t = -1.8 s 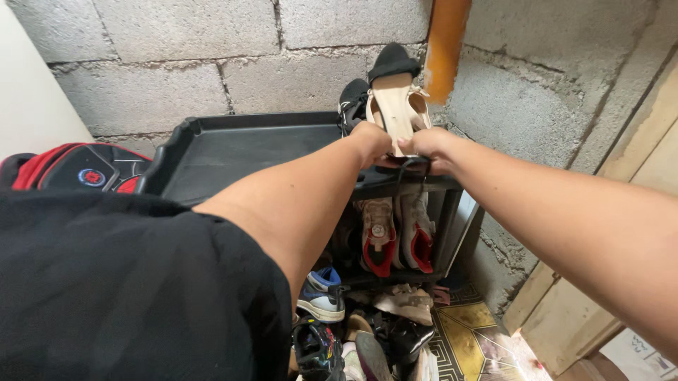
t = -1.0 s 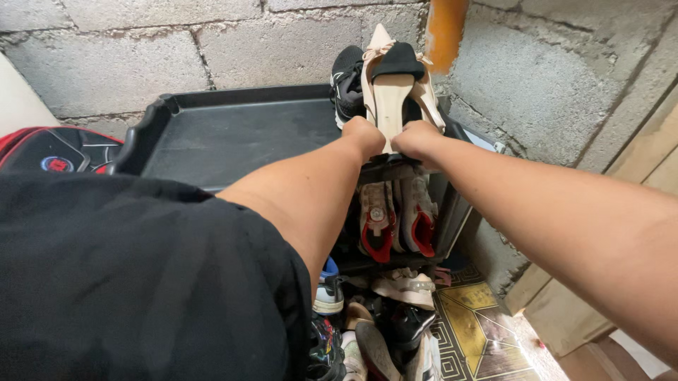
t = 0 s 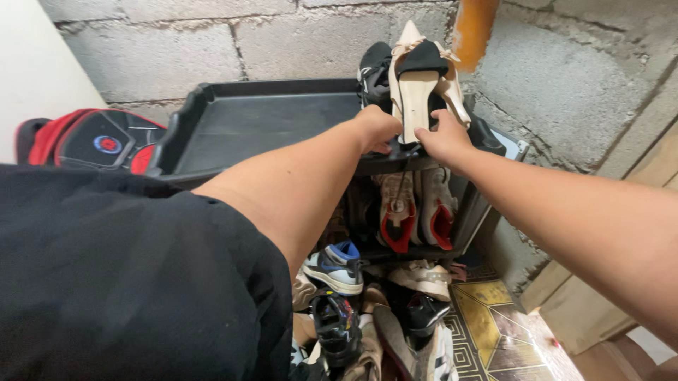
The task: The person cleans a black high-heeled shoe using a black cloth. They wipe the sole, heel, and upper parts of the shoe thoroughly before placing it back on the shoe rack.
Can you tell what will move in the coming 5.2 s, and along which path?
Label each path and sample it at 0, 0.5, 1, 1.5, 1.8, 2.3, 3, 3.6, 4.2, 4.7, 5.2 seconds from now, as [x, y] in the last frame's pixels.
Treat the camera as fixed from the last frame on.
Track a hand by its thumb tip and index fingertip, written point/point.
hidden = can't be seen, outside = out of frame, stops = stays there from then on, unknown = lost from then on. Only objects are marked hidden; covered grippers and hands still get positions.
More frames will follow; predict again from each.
blue and white sneaker: [336, 269] [336, 269] [336, 269] [336, 269] [336, 269] [336, 269] [336, 269] [336, 271] [365, 263] [425, 316] [494, 377]
black sneaker with colorful marks: [335, 326] [335, 326] [335, 326] [335, 326] [335, 326] [335, 326] [335, 326] [335, 326] [337, 313] [342, 297] [392, 278]
left hand: [402, 128]/[395, 130] [380, 137]/[377, 141] [375, 158]/[371, 161] [360, 189]/[358, 192] [331, 204]/[330, 215] [295, 241]/[291, 237] [328, 226]/[328, 227] [314, 240]/[313, 241] [342, 323]/[319, 296] [340, 306]/[332, 301] [326, 380]/[340, 365]
right hand: [418, 133]/[435, 117] [403, 140]/[425, 109] [391, 159]/[395, 122] [386, 208]/[377, 176] [391, 227]/[385, 200] [388, 229]/[383, 216] [390, 233]/[384, 207] [360, 294]/[347, 258] [375, 271]/[377, 268] [388, 292]/[393, 276] [386, 271]/[392, 281]

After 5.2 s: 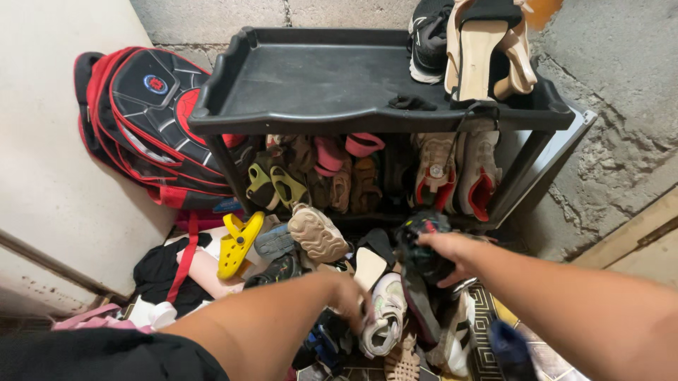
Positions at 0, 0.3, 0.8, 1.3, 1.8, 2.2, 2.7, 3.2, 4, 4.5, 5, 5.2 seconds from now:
black sneaker with colorful marks: [425, 246] [424, 258] [429, 273] stops
black high-heeled sandal with beige insole: [371, 262] [371, 262] [351, 259] [414, 189] [417, 117] [406, 23] outside [375, 30] outside outside outside outside
black cloth: [411, 103] [411, 103] [411, 103] [411, 103] [411, 103] [411, 103] [411, 103] [399, 112] outside hidden hidden hidden
left hand: [355, 333]/[368, 322] [325, 355]/[340, 344] [358, 234]/[359, 223] [440, 160]/[443, 152] [383, 49]/[428, 119] outside outside outside outside outside unknown
right hand: [419, 238]/[422, 250] [426, 249]/[434, 254] [432, 212]/[438, 217] [416, 154]/[391, 182] [432, 91]/[418, 124] outside/[424, 29] [423, 79]/[426, 78] [405, 112]/[395, 118] outside unknown

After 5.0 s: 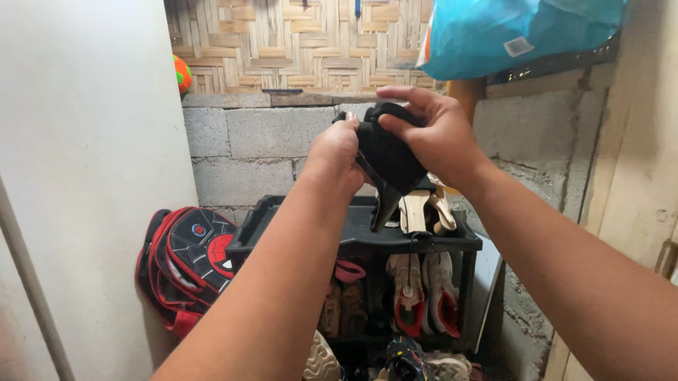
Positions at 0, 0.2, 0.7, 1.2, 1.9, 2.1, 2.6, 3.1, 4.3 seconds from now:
black high-heeled sandal with beige insole: [381, 164] [385, 165] [384, 157] [382, 162] [376, 173] [368, 171] [384, 171] [377, 161] [385, 168]
black cloth: [396, 129] [405, 128] [402, 124] [396, 118] [390, 154] [380, 160] [422, 144] [399, 145] [417, 144]
left hand: [350, 111]/[371, 121] [349, 118]/[368, 126] [347, 111]/[367, 122] [344, 115]/[363, 121] [343, 135]/[359, 143] [341, 136]/[357, 144] [348, 129]/[367, 139] stops
right hand: [382, 127]/[377, 105] [393, 117]/[386, 108] [386, 132]/[383, 120] [394, 125]/[389, 98] [386, 151]/[372, 136] [387, 155]/[375, 142] [414, 145]/[399, 129] [402, 142]/[391, 128] [411, 143]/[395, 130]

